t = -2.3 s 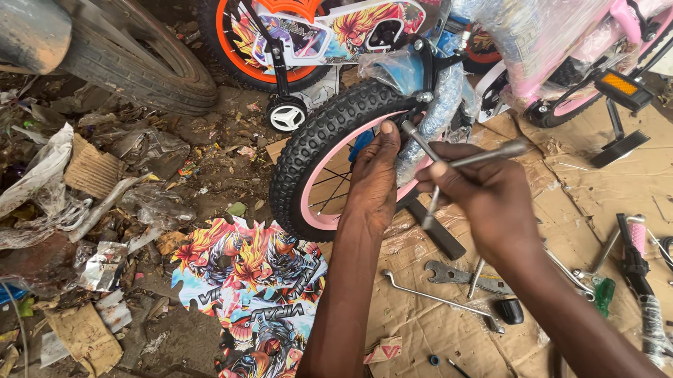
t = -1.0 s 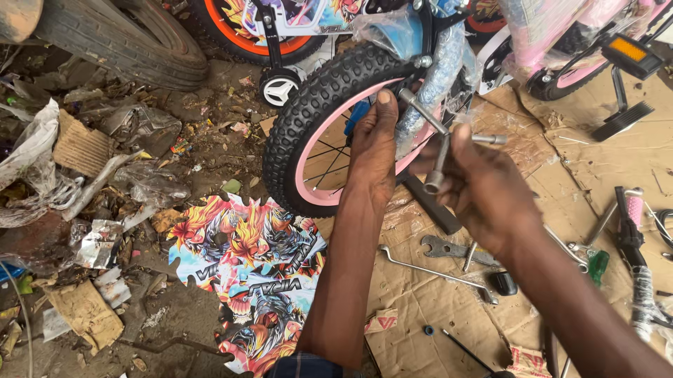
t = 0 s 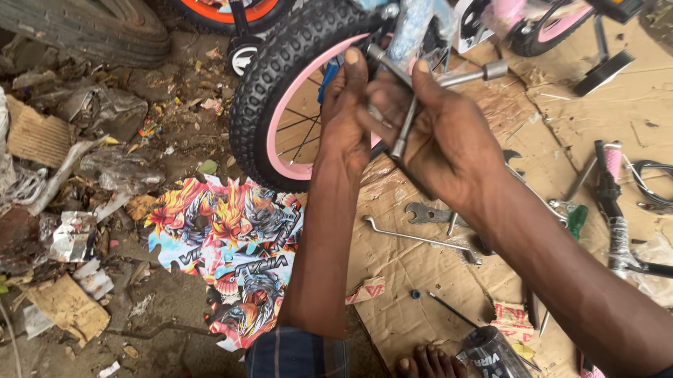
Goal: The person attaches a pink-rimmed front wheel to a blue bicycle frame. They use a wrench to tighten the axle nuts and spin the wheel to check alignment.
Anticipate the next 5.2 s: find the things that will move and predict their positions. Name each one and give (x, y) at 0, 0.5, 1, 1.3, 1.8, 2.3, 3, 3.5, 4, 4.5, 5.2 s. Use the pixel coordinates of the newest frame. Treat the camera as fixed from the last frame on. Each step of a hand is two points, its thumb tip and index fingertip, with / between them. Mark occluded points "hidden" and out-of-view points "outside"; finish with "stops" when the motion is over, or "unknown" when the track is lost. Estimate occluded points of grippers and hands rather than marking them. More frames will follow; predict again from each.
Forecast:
Y-shaped socket wrench: (419, 88) (437, 78) (414, 79) (413, 96) (416, 95) (409, 81) (439, 172) (516, 52) (488, 11) (469, 133) (482, 101)
pink-rimmed front wheel with blue fork: (321, 100) (329, 92) (321, 93) (319, 99) (321, 95) (323, 94) (339, 91) (364, 101) (369, 105) (365, 87) (358, 91)
left hand: (353, 47)/(383, 47) (355, 41)/(385, 38) (354, 34)/(371, 37) (351, 40)/(369, 51) (353, 43)/(372, 47) (352, 41)/(369, 42) (261, 5)/(253, 35) (325, 79)/(282, 101) (471, 121)/(412, 99) (382, 29)/(351, 13) (428, 73)/(388, 46)
right hand: (427, 72)/(391, 83) (417, 89)/(411, 56) (399, 78)/(414, 68) (403, 84)/(408, 78) (395, 73)/(407, 90) (392, 59)/(407, 84) (419, 172)/(440, 165) (481, 25)/(483, 31) outside (417, 133)/(462, 85) (449, 105)/(479, 55)

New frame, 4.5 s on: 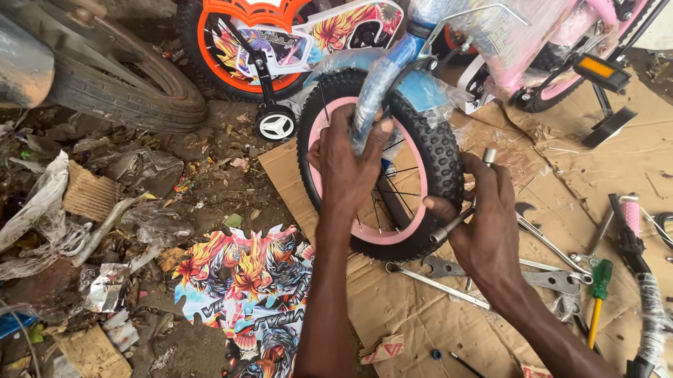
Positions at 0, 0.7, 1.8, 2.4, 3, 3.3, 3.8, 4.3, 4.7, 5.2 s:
Y-shaped socket wrench: (471, 205) (484, 173) (448, 192) (436, 164) (400, 170) (438, 167) (459, 174) (456, 249) stops
pink-rimmed front wheel with blue fork: (379, 166) (373, 165) (386, 161) (383, 161) (377, 162) (379, 162) (382, 159) (395, 158) stops
left hand: (390, 123)/(365, 110) (432, 153)/(397, 131) (436, 147)/(421, 134) (426, 151)/(417, 134) (413, 156)/(415, 135) (395, 138)/(413, 130) (415, 139)/(417, 131) (425, 150)/(420, 130) (406, 132)/(414, 125) (400, 110)/(420, 116)
right hand: (426, 203)/(462, 163) (454, 176)/(476, 135) (438, 196)/(442, 164) (433, 158)/(429, 147) (405, 181)/(395, 152) (440, 183)/(430, 172) (442, 201)/(431, 206) (462, 178)/(463, 169) (438, 141)/(429, 128) (437, 135)/(444, 124)

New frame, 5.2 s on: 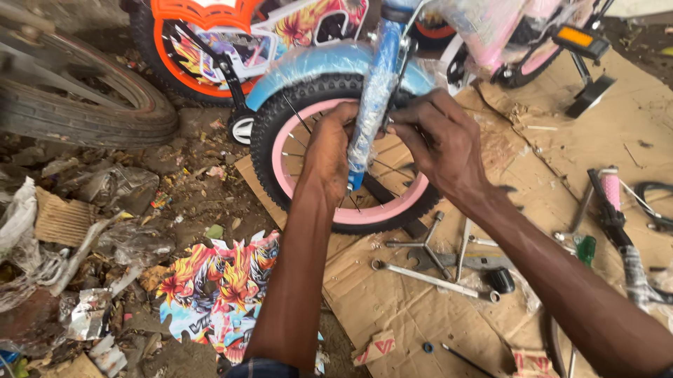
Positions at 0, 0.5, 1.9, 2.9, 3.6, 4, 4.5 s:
Y-shaped socket wrench: (425, 245) (425, 245) (425, 245) (425, 245) (426, 241) (440, 218) (477, 119)
left hand: (354, 106)/(376, 110) (372, 98)/(392, 116) (380, 97)/(393, 113) (380, 97)/(392, 109) (373, 96)/(385, 108) (369, 98)/(382, 106) (370, 97)/(382, 112)
right hand: (392, 130)/(397, 118) (393, 129)/(406, 126) (399, 131)/(409, 124) (400, 127)/(404, 126) (428, 247)/(424, 228) (448, 230)/(442, 228) (469, 122)/(475, 107)

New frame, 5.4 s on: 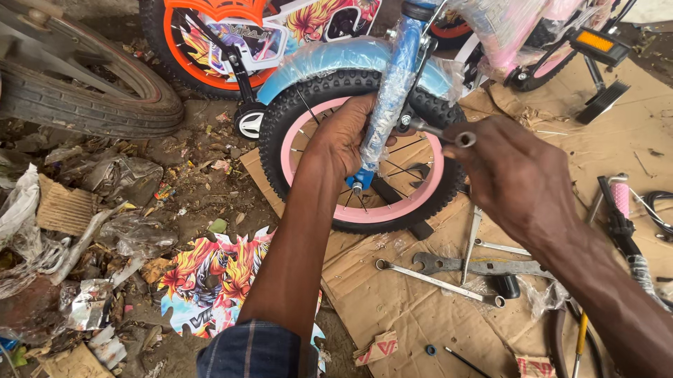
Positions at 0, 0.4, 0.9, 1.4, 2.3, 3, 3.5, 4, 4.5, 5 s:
Y-shaped socket wrench: (452, 136) (435, 143) (401, 156) (409, 150) (430, 191) (416, 144) (406, 157) (399, 167) (400, 149) (397, 145)
right hand: (461, 151)/(456, 138) (420, 150)/(434, 145) (388, 162)/(399, 137) (395, 147)/(398, 133) (415, 185)/(406, 171) (412, 145)/(419, 136) outside (408, 190)/(421, 181) (404, 149)/(405, 155) (399, 127)/(401, 153)

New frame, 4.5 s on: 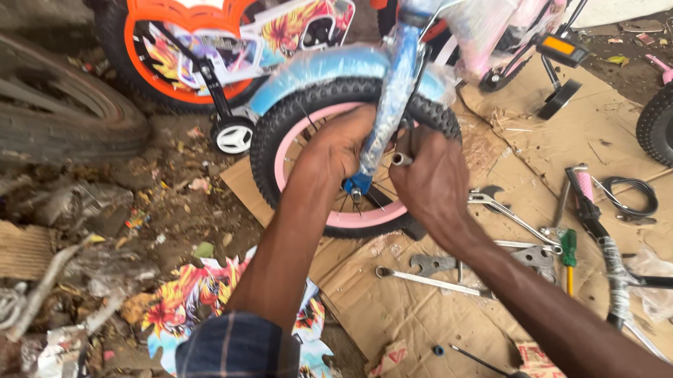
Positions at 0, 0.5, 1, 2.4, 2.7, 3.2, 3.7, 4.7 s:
Y-shaped socket wrench: (405, 155) (400, 154) (402, 144) (487, 189) stops
pink-rimmed front wheel with blue fork: (355, 159) (354, 159) (358, 158) (380, 180) (382, 180) (366, 171) (348, 174) (344, 173)
left hand: (397, 110)/(403, 121) (391, 108)/(396, 117) (391, 107)/(397, 117) (357, 94)/(374, 95) (368, 93)/(347, 114) (313, 113)/(302, 147) (297, 127)/(287, 149) (378, 153)/(316, 79)
right hand: (408, 156)/(409, 161) (403, 135)/(405, 159) (398, 142)/(398, 150) (366, 229)/(393, 195) (344, 230)/(364, 194) (413, 213)/(418, 205) (416, 178)/(427, 166) (416, 100)/(426, 74)

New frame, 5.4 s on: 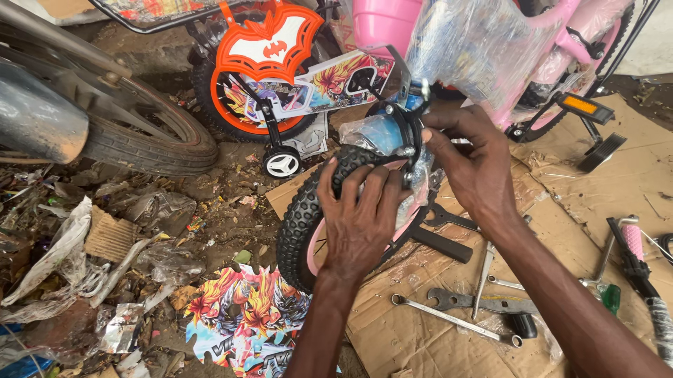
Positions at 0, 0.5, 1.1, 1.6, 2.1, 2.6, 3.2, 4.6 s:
pink-rimmed front wheel with blue fork: (357, 215) (356, 214) (347, 215) (351, 216) (357, 217) (365, 216) (377, 205) (380, 202)
long silver double ring spanner: (456, 320) (456, 320) (456, 320) (456, 320) (441, 315) (549, 275) (575, 276) (575, 276)
left hand: (405, 189)/(395, 170) (423, 189)/(395, 165) (388, 185)/(332, 140) (385, 186)/(336, 142) (395, 183)/(335, 141) (404, 177)/(342, 141) (406, 177)/(346, 138) (401, 182)/(348, 142)
right hand: (425, 136)/(425, 123) (426, 138)/(423, 131) (418, 151)/(419, 139) (434, 179)/(431, 172) (439, 315)/(438, 312) (518, 287)/(521, 272) outside (644, 322)/(648, 313)

